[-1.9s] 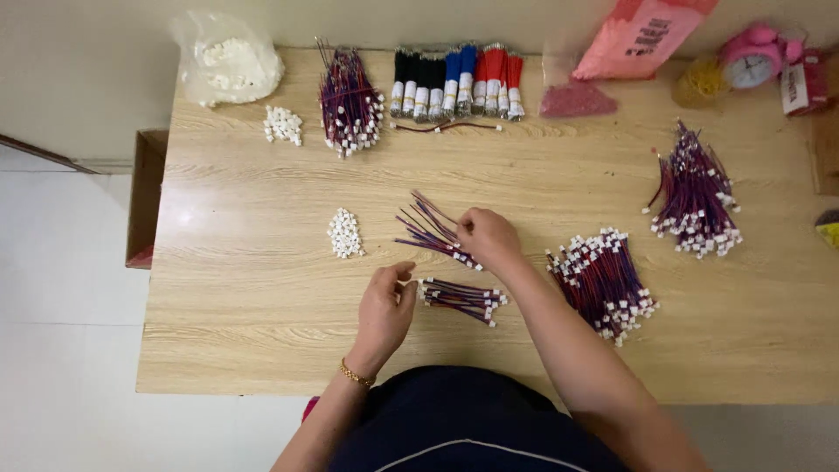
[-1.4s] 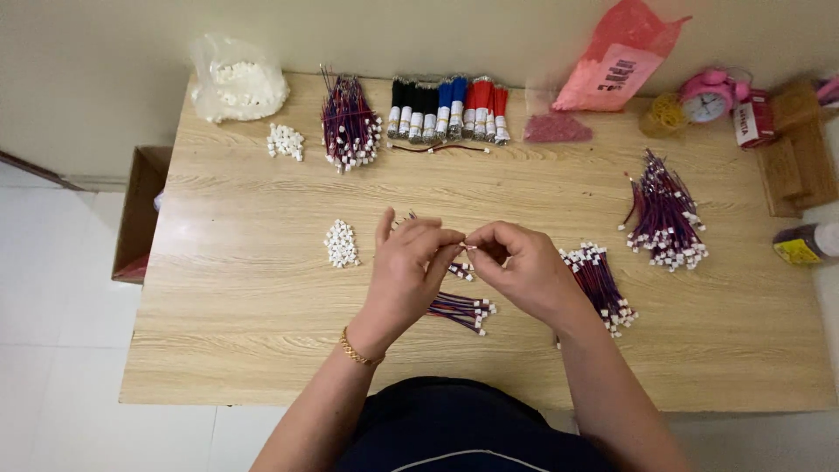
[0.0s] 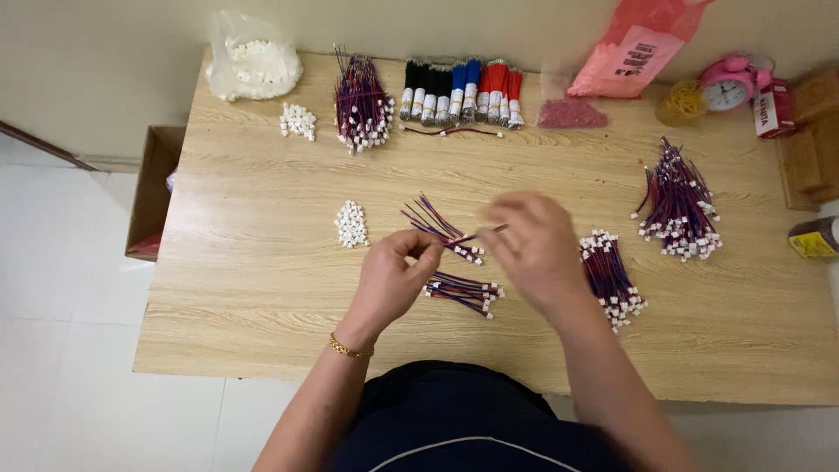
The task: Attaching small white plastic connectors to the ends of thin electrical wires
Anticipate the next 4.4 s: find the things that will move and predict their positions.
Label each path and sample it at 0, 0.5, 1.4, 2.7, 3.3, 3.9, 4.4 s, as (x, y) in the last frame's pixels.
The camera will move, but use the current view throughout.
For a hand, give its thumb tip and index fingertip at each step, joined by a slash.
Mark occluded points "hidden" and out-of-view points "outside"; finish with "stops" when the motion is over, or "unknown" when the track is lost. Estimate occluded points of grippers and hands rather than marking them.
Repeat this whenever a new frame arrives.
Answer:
purple and red wire lead: (468, 237) (451, 241) (441, 268) (452, 248) (459, 257) (458, 248) (449, 248)
small white plastic connector: hidden hidden hidden (426, 250) (442, 255) (447, 249) (430, 246)
left hand: (438, 246)/(441, 248) (435, 239)/(440, 236) (428, 264)/(430, 266) (421, 250)/(419, 243) (434, 253)/(443, 247) (440, 245)/(447, 239) (420, 240)/(428, 238)
right hand: (480, 232)/(488, 213) (461, 251)/(459, 248) (443, 269)/(440, 263) (453, 256)/(455, 256) (456, 259)/(463, 262) (454, 251)/(459, 254) (441, 248)/(440, 245)

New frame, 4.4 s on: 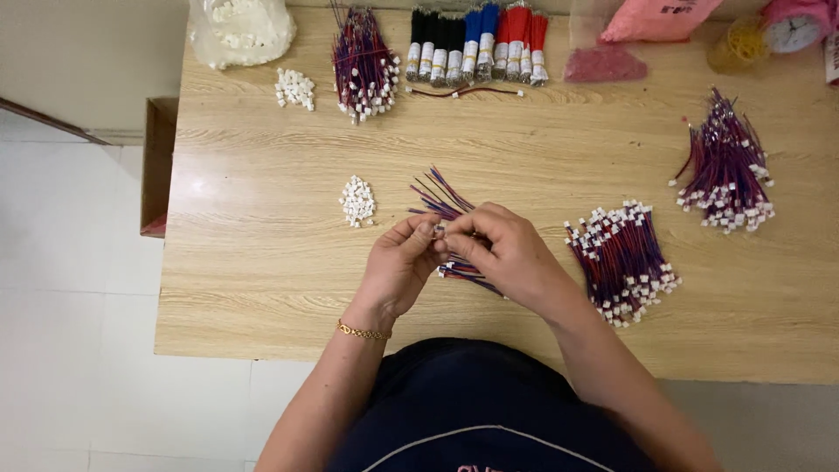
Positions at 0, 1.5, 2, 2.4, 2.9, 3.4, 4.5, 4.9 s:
purple and red wire lead: hidden hidden (459, 200) (474, 180) (489, 222) (475, 224) (455, 222) (443, 258)
left hand: (428, 223)/(436, 220) (428, 255)/(430, 253) (416, 255)/(418, 248) (449, 215)/(449, 190) (473, 220)/(474, 227) (454, 228)/(457, 230) (439, 223)/(441, 223) (433, 259)/(434, 256)
right hand: (449, 238)/(447, 234) (502, 238)/(501, 232) (476, 215)/(480, 207) (490, 204)/(497, 195) (513, 232)/(512, 218) (485, 222)/(484, 205) (466, 228)/(464, 209) (447, 259)/(451, 255)

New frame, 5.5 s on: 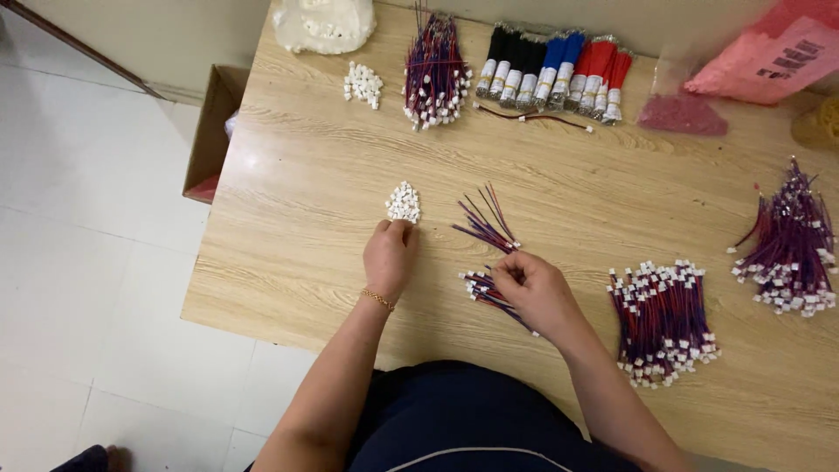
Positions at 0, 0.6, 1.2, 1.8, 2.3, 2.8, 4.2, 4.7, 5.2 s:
purple and red wire lead: (498, 271) (502, 271) (518, 295) (531, 298) (532, 308) (531, 298) (518, 276) stops
small white plastic connector: hidden (488, 265) (481, 272) (494, 281) (495, 289) (499, 285) (496, 264) stops
left hand: (415, 232)/(409, 228) (489, 267)/(486, 257) (482, 281)/(488, 260) (486, 285)/(497, 267) (489, 293)/(499, 275) (489, 287)/(501, 272) (491, 267)/(498, 254) stops
right hand: (496, 281)/(497, 279) (496, 283)/(501, 283) (515, 303)/(521, 301) (511, 305)/(519, 309) (515, 312)/(524, 318) (516, 308)/(520, 308) (517, 293)/(510, 285) (519, 293)/(525, 301) (521, 295)/(529, 304)

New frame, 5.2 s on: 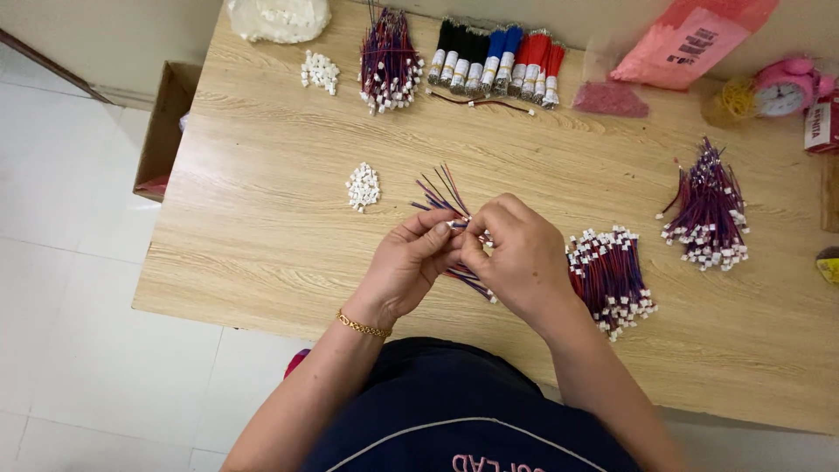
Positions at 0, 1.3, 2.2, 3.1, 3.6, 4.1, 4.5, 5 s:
purple and red wire lead: (471, 227) (459, 259) hidden hidden hidden hidden hidden hidden
purple and red wire lead: hidden hidden (475, 208) (481, 223) (455, 228) (454, 222) (450, 219) (443, 232)
left hand: (444, 226)/(451, 216) (433, 255)/(436, 250) (475, 217)/(482, 185) (447, 227)/(449, 228) (444, 233)/(450, 236) (434, 220)/(443, 219) (440, 217)/(444, 218) (434, 231)/(435, 227)
right hand: (471, 234)/(477, 240) (464, 265)/(470, 260) (487, 223)/(487, 212) (519, 223)/(514, 203) (457, 231)/(460, 233) (461, 230)/(463, 230) (460, 219)/(457, 222) (448, 235)/(448, 231)

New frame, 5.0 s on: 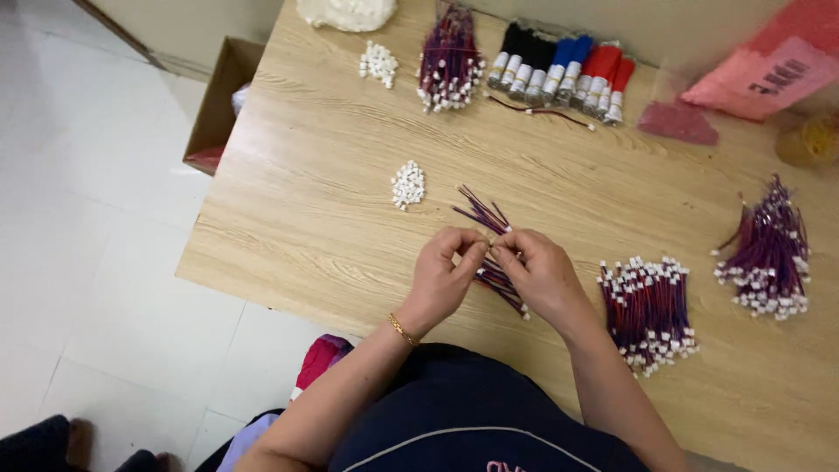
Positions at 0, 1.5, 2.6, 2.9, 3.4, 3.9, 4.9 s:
purple and red wire lead: (492, 245) (508, 248) (524, 244) stops
small white plastic connector: hidden (491, 232) (511, 241) (511, 240) (503, 234) (504, 237) (510, 243)
left hand: (483, 244)/(484, 240) (482, 233)/(489, 223) (504, 240)/(506, 237) (507, 240)/(508, 235) (497, 233)/(504, 223) (494, 234)/(505, 225) (501, 245)/(506, 237)
right hand: (496, 249)/(496, 245) (513, 258)/(512, 259) (526, 251)/(523, 250) (524, 248)/(523, 248) (522, 251)/(524, 256) stops

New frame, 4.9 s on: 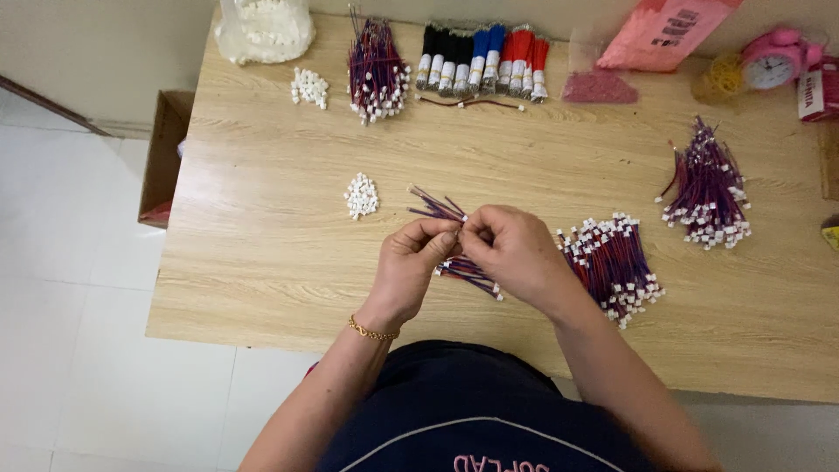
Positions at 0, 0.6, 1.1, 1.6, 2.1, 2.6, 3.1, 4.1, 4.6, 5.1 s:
purple and red wire lead: hidden hidden hidden hidden hidden (457, 210) (462, 213) (469, 219) (456, 228) (454, 221)
left hand: (451, 234)/(455, 226) (445, 224)/(452, 215) (444, 225)/(452, 217) (452, 234)/(457, 226) (431, 261)/(432, 258) (422, 257)/(426, 249) (446, 212)/(448, 192) (434, 225)/(438, 228) (445, 227)/(451, 228) (440, 220)/(445, 223)
right hand: (461, 237)/(469, 238) (463, 237)/(466, 235) (465, 229)/(472, 233) (457, 236)/(465, 237) (483, 242)/(485, 239) (464, 217)/(468, 215) (473, 219)/(476, 210) (492, 225)/(492, 201) (463, 231)/(463, 231) (464, 221)/(462, 207)

